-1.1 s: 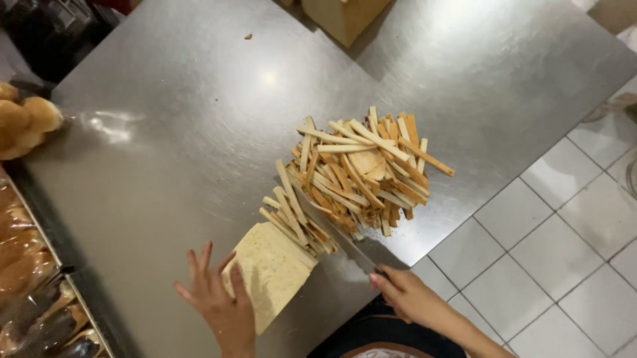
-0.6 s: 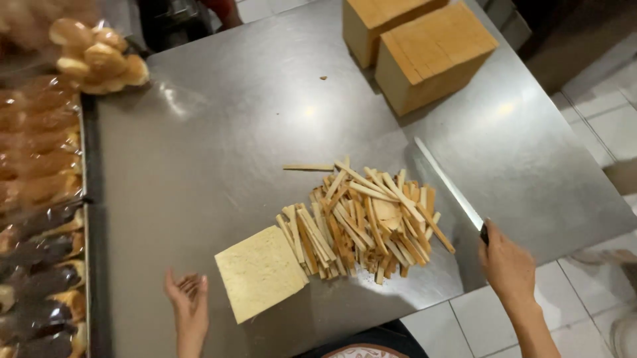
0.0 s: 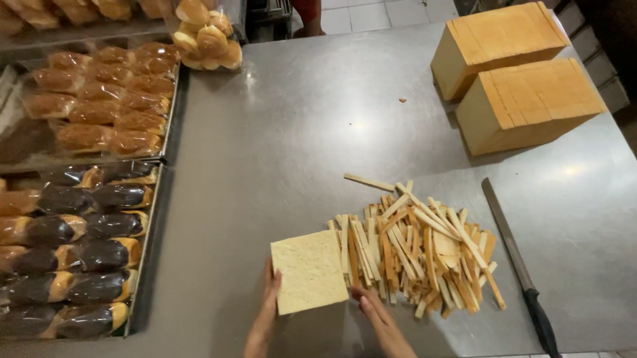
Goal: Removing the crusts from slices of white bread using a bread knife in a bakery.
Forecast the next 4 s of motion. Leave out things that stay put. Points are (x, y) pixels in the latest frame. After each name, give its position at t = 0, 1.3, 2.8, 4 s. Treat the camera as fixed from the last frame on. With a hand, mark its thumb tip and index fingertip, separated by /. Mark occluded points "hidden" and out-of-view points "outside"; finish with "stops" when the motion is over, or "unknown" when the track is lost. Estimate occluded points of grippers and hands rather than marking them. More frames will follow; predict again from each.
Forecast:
stack of crustless white bread slices: (309, 271) (306, 217) (268, 68) (268, 68)
pile of bread crust strips: (418, 251) (418, 251) (425, 248) (391, 253)
right hand: (368, 299)/(355, 293) (340, 191)/(341, 192) unknown

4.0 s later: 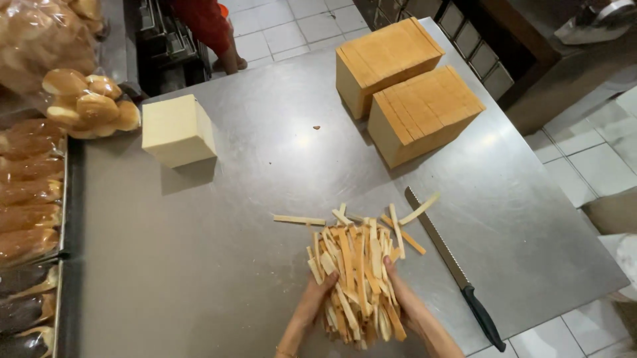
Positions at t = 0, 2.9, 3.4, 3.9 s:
pile of bread crust strips: (356, 278) outside outside outside
left hand: (335, 273)/(328, 267) outside outside outside

